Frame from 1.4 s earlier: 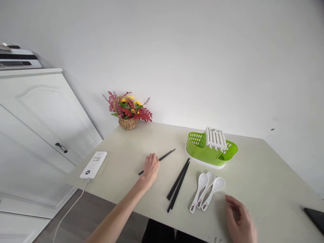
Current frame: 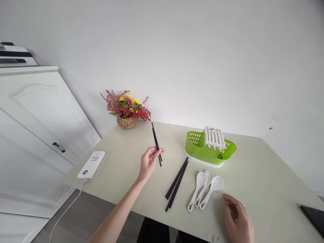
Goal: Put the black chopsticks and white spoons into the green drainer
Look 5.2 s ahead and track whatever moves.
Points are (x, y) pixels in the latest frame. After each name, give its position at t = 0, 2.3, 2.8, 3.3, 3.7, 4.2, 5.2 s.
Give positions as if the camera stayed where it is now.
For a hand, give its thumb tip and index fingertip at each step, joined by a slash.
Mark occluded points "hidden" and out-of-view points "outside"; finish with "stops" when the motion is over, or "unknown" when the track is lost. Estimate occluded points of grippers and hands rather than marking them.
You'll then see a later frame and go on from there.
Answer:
pair of black chopsticks: (157, 144) (165, 192) (163, 191) (169, 180) (162, 137) (184, 127) (200, 132)
left hand: (160, 150)/(160, 149) (171, 194)/(172, 194) (156, 182)/(159, 184) (162, 171)/(163, 175) (161, 133)/(159, 135) (187, 124)/(184, 124) (205, 129)/(203, 130)

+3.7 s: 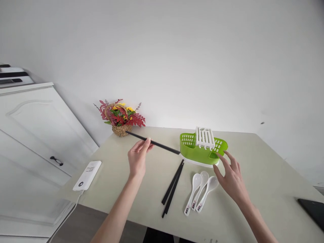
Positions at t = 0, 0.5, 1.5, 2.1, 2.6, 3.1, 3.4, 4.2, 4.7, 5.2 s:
pair of black chopsticks: (153, 143) (175, 131) (192, 134) (193, 139) stops
pair of black chopsticks: (172, 182) (172, 182) (172, 182) (172, 182) (172, 185) (158, 182) (151, 174) (166, 169) (164, 128) (188, 132)
left hand: (151, 140)/(150, 141) (177, 128)/(175, 128) (197, 131)/(195, 132) (173, 132)/(174, 135) (176, 178)/(174, 177) (164, 176)/(164, 175) (168, 172)/(167, 173) (164, 159)/(165, 158) (166, 126)/(164, 124) (191, 130)/(189, 129)
right hand: (215, 166)/(216, 155) (211, 167)/(210, 160) (232, 178)/(235, 173) (232, 180)/(234, 176) (232, 181)/(233, 177) (232, 183)/(233, 178) (231, 183)/(233, 178) (177, 189)/(173, 186) (216, 187)/(210, 183) (243, 195)/(239, 193)

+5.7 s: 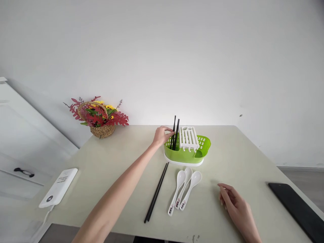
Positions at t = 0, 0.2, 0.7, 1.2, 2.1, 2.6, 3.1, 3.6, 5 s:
pair of black chopsticks: (157, 192) (157, 192) (158, 192) (141, 179) (130, 190) (134, 187) (130, 141) (165, 133) (166, 139)
left hand: (176, 132)/(174, 132) (170, 131)/(169, 131) (161, 184)/(160, 181) (140, 182)/(145, 180) (122, 185)/(128, 180) (123, 182)/(130, 181) (126, 137)/(129, 135) (169, 129)/(167, 131) (147, 188)/(150, 195)
right hand: (221, 189)/(218, 186) (221, 190)/(218, 186) (221, 192)/(220, 188) (218, 192)/(218, 189) (139, 203)/(140, 201) (148, 204)/(148, 196) (207, 189)/(204, 179) (219, 190)/(217, 186) (197, 182)/(200, 188)

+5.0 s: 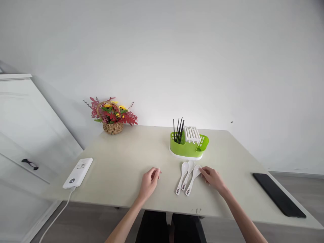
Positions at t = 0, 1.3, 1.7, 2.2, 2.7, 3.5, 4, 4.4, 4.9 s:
white plastic spoon: (193, 178) (176, 131) (173, 134) (175, 134) (176, 133) (173, 134) (173, 134) (177, 131) (177, 131)
left hand: (160, 170)/(161, 177) (175, 127)/(175, 128) (173, 131)/(175, 133) (168, 130)/(170, 129) (180, 130)/(178, 129) (174, 132)/(175, 133) (174, 130)/(176, 131) (180, 135)/(182, 134) (188, 168)/(188, 164)
right hand: (199, 168)/(201, 175) (217, 176)/(214, 176) stops

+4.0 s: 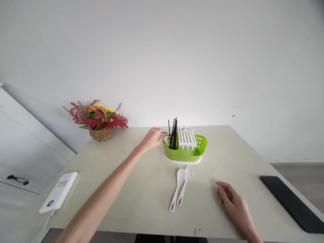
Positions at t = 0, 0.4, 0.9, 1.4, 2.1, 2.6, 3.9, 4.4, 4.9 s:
white plastic spoon: (178, 187) (178, 187) (178, 187) (158, 185) (159, 128) (167, 140) (163, 139) stops
white plastic spoon: (185, 184) (185, 184) (185, 184) (185, 184) (185, 184) (185, 184) (186, 184) (176, 178) (162, 136)
left hand: (166, 135)/(169, 135) (171, 143)/(174, 141) (185, 178)/(185, 172) (159, 167)/(160, 167) (155, 121)/(156, 121) (164, 140)/(169, 139) (191, 178)/(189, 165) (184, 177)/(185, 171) (162, 134)/(155, 130)

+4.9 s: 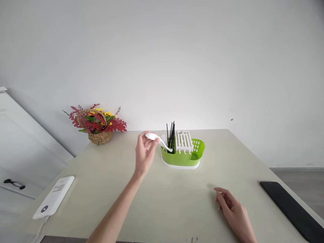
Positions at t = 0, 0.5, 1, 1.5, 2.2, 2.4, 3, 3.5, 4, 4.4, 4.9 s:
white plastic spoon: (159, 140) (165, 149) (162, 147) (162, 147) hidden hidden hidden hidden hidden hidden hidden
green and white utensil drainer: (182, 151) (182, 151) (182, 151) (180, 153) (200, 144) (209, 143) (213, 143) stops
left hand: (158, 138)/(152, 134) (169, 150)/(164, 146) (145, 156)/(143, 153) (139, 170)/(140, 175) (140, 173)/(142, 177) (140, 173)/(142, 177) (137, 173)/(139, 176) (143, 194)/(143, 181) (146, 193)/(145, 178) (148, 183)/(145, 171) (151, 178)/(146, 167)
right hand: (217, 194)/(214, 192) (217, 193)/(215, 192) (217, 194)/(215, 192) (184, 166)/(188, 157) (209, 155)/(212, 154) (218, 153)/(222, 150) (214, 167)/(223, 160) (206, 182)/(213, 171) stops

